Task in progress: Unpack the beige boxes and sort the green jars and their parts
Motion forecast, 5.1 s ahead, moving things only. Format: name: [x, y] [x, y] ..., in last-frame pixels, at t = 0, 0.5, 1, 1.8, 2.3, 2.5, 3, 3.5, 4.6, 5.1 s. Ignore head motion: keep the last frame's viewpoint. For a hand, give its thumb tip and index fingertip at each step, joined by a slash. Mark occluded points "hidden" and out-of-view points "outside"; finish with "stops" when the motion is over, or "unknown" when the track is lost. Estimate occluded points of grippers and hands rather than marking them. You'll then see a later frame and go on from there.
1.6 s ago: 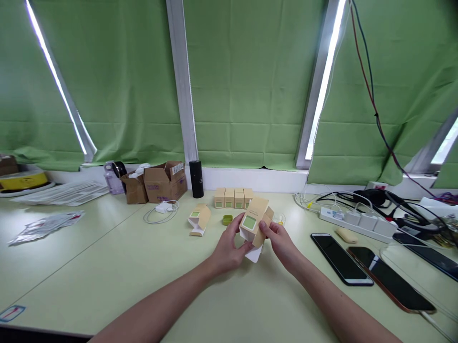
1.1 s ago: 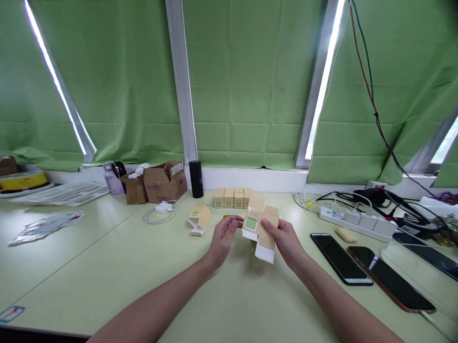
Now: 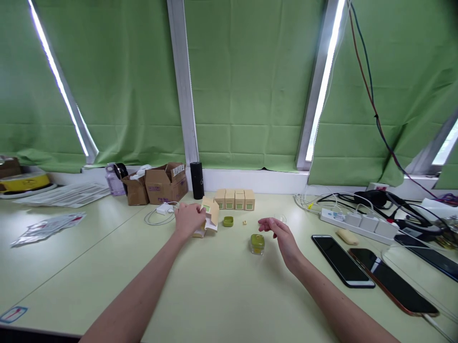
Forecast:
green jar cap with gold clip: [257, 240] [257, 240] [257, 240] [257, 240] [254, 235] [252, 232] [252, 228] [256, 225] [249, 232] [237, 221]
clear jar base: [257, 250] [257, 250] [257, 250] [257, 249] [254, 243] [253, 241] [255, 236] [259, 234] [253, 237] [253, 229]
left hand: [204, 209]/[201, 218] [206, 211]/[201, 213] [214, 222]/[214, 213] [216, 217]/[216, 208] [236, 233]/[241, 225] [245, 239]/[248, 226] [246, 230]/[247, 222] [242, 221]/[245, 223] [243, 227]/[242, 232] [235, 215]/[231, 219]
right hand: [269, 217]/[260, 224] [268, 218]/[259, 225] [267, 219]/[259, 226] [259, 248]/[259, 230] unknown

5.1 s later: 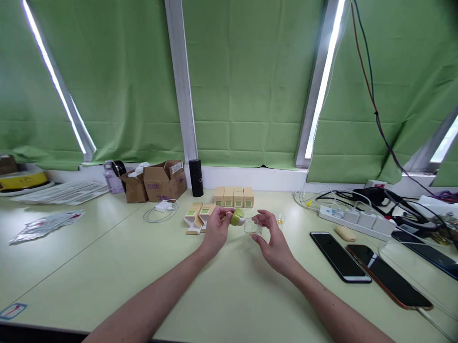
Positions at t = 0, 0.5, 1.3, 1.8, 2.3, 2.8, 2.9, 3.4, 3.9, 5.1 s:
green jar cap with gold clip: [236, 217] [229, 214] [228, 214] [228, 214] [234, 220] [240, 229] [241, 229] [251, 222] [252, 226] [246, 228]
clear jar base: [252, 226] [258, 221] [292, 213] [287, 217] [289, 221] stops
white jar insert: [242, 220] [235, 215] [234, 215] [234, 215] [240, 220] [246, 230] [247, 230] [259, 223] [257, 225] [251, 230]
left hand: [233, 212]/[230, 215] [227, 208]/[223, 213] [226, 208]/[223, 213] [227, 208]/[223, 213] [235, 219]/[230, 220] [241, 227]/[236, 229] [241, 223]/[236, 228] [233, 215]/[232, 224] [237, 217]/[236, 221] [249, 231]/[251, 222]
right hand: [255, 235]/[258, 214] [263, 229]/[264, 209] [297, 221]/[288, 211] [292, 223]/[284, 209] [262, 223]/[258, 206] [253, 234]/[240, 224] [253, 234]/[242, 224] [258, 222]/[252, 223] [256, 223]/[254, 224] [253, 233]/[247, 223]

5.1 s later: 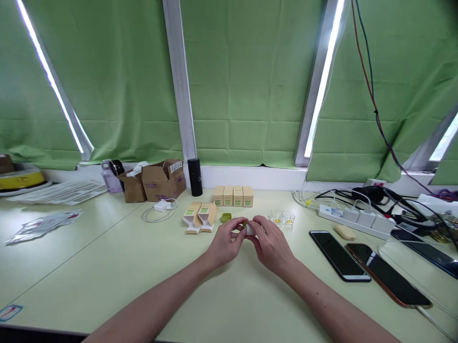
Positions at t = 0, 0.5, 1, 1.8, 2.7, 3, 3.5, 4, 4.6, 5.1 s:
white jar insert: [250, 230] [248, 229] [248, 228] [243, 225] [250, 228] [249, 228] [249, 229] [253, 227] [259, 221] [272, 213]
left hand: [248, 231]/[250, 222] [244, 231]/[252, 224] [245, 229]/[250, 222] [244, 233]/[241, 219] [244, 230]/[248, 218] [246, 229]/[251, 220] [244, 232]/[250, 223] [249, 235]/[252, 220] [247, 234]/[249, 221] [241, 228]/[242, 214]
right hand: [252, 233]/[246, 222] [254, 233]/[245, 223] [254, 232]/[246, 222] [254, 231]/[254, 219] [254, 232]/[245, 221] [252, 233]/[244, 222] [252, 233]/[244, 223] [255, 231]/[249, 222] [262, 221]/[259, 218] [278, 210]/[269, 211]

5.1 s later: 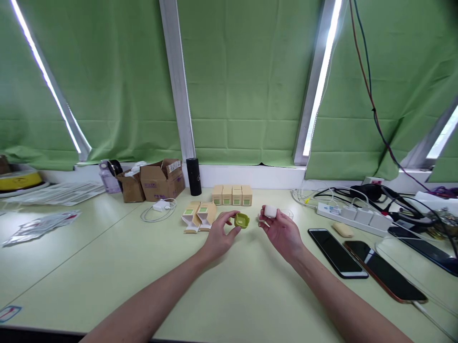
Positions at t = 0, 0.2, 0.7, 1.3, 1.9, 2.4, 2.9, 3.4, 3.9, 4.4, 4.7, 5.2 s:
green jar cap with gold clip: [242, 220] [240, 219] [238, 218] [235, 213] stops
white jar insert: [270, 212] [269, 211] [264, 214] [251, 208] [252, 215] stops
left hand: [239, 226]/[240, 213] [238, 225]/[238, 212] [237, 224]/[236, 211] [232, 220]/[231, 208] stops
right hand: [276, 208]/[267, 209] [276, 208]/[268, 208] [260, 218]/[265, 205] [257, 214]/[249, 204] [259, 223]/[252, 207] [258, 220]/[254, 212] [255, 218]/[251, 214] [264, 221]/[259, 214] [264, 220]/[259, 213] [261, 221]/[256, 210] [256, 220]/[252, 213] [256, 218]/[253, 212]

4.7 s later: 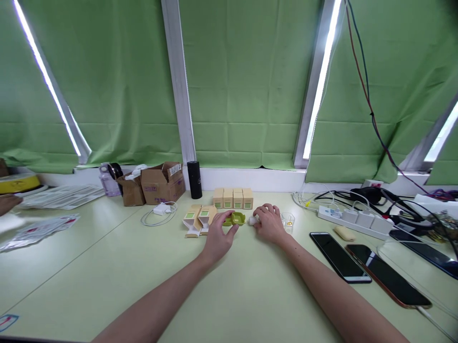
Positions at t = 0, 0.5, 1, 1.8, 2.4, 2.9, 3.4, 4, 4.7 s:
green jar cap with gold clip: [238, 218] [238, 218] [238, 218] [237, 217] [242, 221] [248, 223] [251, 226] stops
left hand: [236, 225]/[235, 212] [236, 225]/[234, 213] [236, 225]/[234, 212] [235, 224]/[233, 211] [244, 231]/[237, 218] [247, 227]/[245, 226] [245, 226]/[254, 238] [245, 228]/[244, 218] [243, 229]/[245, 226]
right hand: [258, 224]/[254, 216] [258, 222]/[255, 216] [259, 221]/[255, 216] [249, 237]/[249, 237] [250, 238]/[251, 227] [252, 233]/[254, 220] stops

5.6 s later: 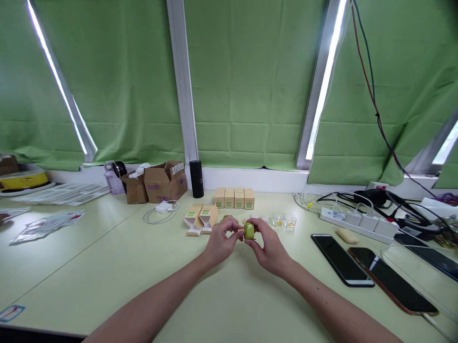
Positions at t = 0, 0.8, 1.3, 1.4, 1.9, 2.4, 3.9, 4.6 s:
left hand: [244, 231]/[242, 236] [244, 231]/[244, 217] [248, 232]/[246, 217] [248, 233]/[246, 217] [248, 235]/[247, 221] [250, 239]/[251, 225] [249, 236]/[250, 223] [242, 233]/[243, 220]
right hand: [249, 239]/[246, 225] [253, 238]/[244, 221] [252, 237]/[249, 217] [251, 236]/[250, 218] [255, 235]/[247, 225] [257, 230]/[249, 232] [256, 230]/[252, 237] [254, 231]/[252, 237]

